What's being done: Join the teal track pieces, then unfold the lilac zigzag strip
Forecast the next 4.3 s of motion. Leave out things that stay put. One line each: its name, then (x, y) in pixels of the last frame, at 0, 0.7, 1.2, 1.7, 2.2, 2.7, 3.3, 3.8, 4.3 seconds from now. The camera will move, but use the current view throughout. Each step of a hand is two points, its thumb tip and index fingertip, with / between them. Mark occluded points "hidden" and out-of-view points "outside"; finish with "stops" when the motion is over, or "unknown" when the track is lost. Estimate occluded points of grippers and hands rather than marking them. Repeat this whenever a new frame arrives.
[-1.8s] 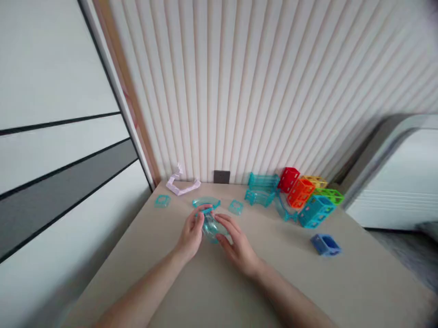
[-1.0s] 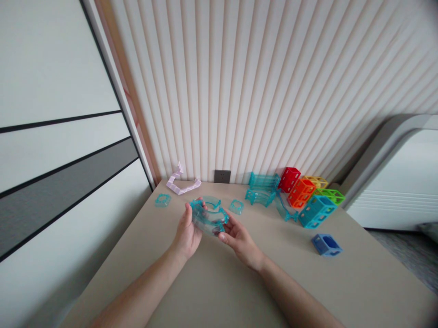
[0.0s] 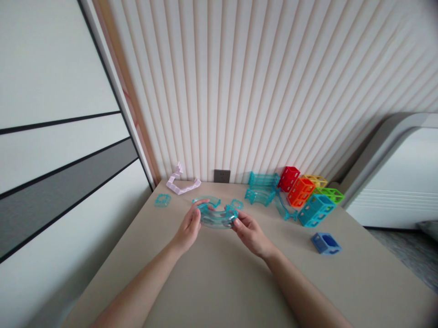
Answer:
teal curved track piece: (216, 218) (228, 235) (228, 241) (228, 244) (227, 244) (227, 245) (227, 245) (226, 239) (223, 208)
left hand: (200, 208)/(203, 201) (223, 244)/(224, 230) (221, 242)/(224, 229) (216, 254)/(223, 232) (214, 251)/(221, 231) (213, 250)/(220, 230) (210, 251)/(218, 231) (215, 250)/(217, 230) (219, 225)/(214, 212)
right hand: (235, 221)/(224, 212) (242, 229)/(236, 225) (244, 233)/(239, 230) (244, 243)/(242, 242) (244, 242)/(242, 242) (243, 248)/(234, 228) (243, 249)/(235, 232) (241, 237)/(238, 221) (235, 229)/(233, 212)

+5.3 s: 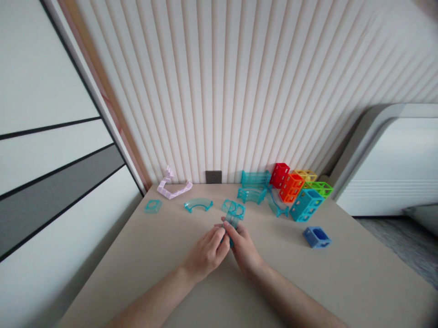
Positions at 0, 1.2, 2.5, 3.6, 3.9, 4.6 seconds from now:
teal curved track piece: (233, 219) (224, 228) (218, 224) stops
left hand: (223, 242)/(231, 237) (211, 231)/(220, 219) (210, 233)/(207, 222) (207, 232)/(205, 221) (207, 232)/(205, 221) (207, 233)/(203, 216)
right hand: (225, 221)/(219, 222) (226, 234)/(225, 225) (229, 230)/(230, 212) stops

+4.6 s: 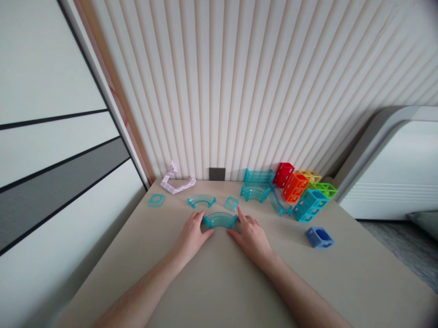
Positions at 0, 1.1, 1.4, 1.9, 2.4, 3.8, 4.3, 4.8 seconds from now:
teal curved track piece: (201, 200) (199, 198) (200, 199) (197, 193) (222, 226) (234, 231) (219, 215) (220, 215)
left hand: (209, 228)/(206, 212) (190, 206)/(192, 207) (196, 209)/(194, 205) (187, 199)/(188, 206) (207, 219)/(202, 230) (221, 242)/(215, 224) (213, 221)/(206, 214) (211, 223)/(206, 214)
right hand: (231, 229)/(236, 207) (238, 219)/(239, 201) (236, 220)/(235, 205) (238, 219)/(236, 205) (230, 237)/(228, 217) (248, 216)/(237, 210) (232, 224)/(231, 213) (231, 223)/(229, 215)

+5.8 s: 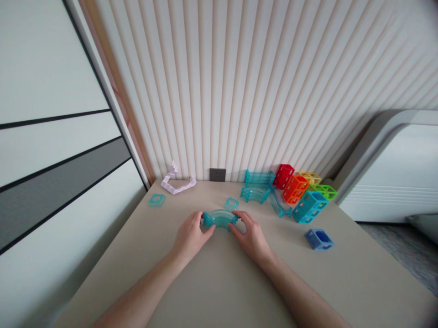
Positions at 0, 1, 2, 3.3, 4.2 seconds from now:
teal curved track piece: (220, 221) (220, 220) (220, 220) (219, 220) (229, 219)
teal square ring tile: (232, 204) (232, 204) (232, 204) (232, 204) (273, 196)
right hand: (232, 224)/(231, 213) (231, 226)/(234, 207) (230, 224)/(234, 219) (242, 218)/(239, 202) (268, 199)/(269, 196)

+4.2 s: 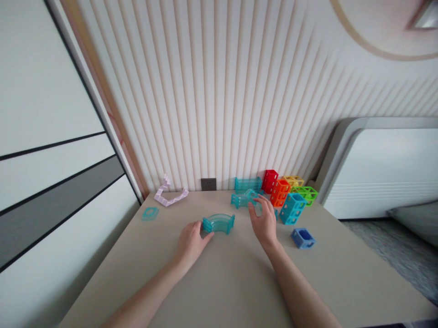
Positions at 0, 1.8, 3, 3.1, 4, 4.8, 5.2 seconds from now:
teal curved track piece: (218, 225) (249, 216) stops
teal curved track piece: (218, 220) (249, 212) stops
teal square ring tile: (254, 200) (225, 213) (221, 218) (221, 217) (212, 233) (211, 237) (210, 237)
teal square ring tile: (150, 214) (150, 214) (149, 203) (180, 207) (212, 232) stops
right hand: (252, 203)/(253, 200) (227, 224)/(224, 217) (223, 227)/(222, 219) (224, 226)/(224, 212) (218, 242)/(212, 226) (216, 245)/(210, 225) (215, 245)/(209, 228)

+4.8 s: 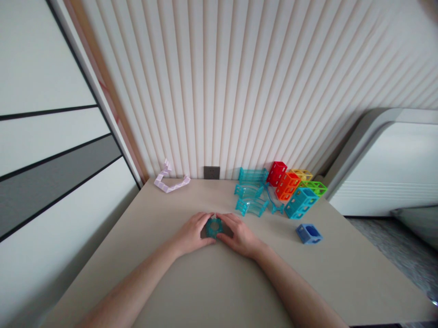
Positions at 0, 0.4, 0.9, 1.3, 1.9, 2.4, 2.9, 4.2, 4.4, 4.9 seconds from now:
teal square ring tile: (214, 228) (214, 228) (215, 229) (215, 229) (217, 230) (228, 229) (278, 229) (284, 229) stops
teal square ring tile: (214, 225) (213, 225) (214, 226) (215, 226) (216, 227) (228, 226) (278, 227) (285, 227) stops
left hand: (214, 240)/(216, 216) (212, 239)/(216, 220) (212, 240)/(215, 216) (213, 239)/(216, 215) (214, 242)/(216, 215) (212, 244)/(215, 212) (211, 241)/(216, 212) (191, 205)/(194, 196) (175, 194)/(175, 186) (177, 190)/(180, 188)
right hand: (219, 236)/(213, 216) (218, 236)/(213, 218) (218, 241)/(214, 217) (219, 240)/(214, 217) (218, 244)/(214, 217) (232, 239)/(227, 216) (279, 238)/(274, 219) (273, 239)/(263, 227) (238, 250)/(229, 242) (206, 239)/(199, 229)

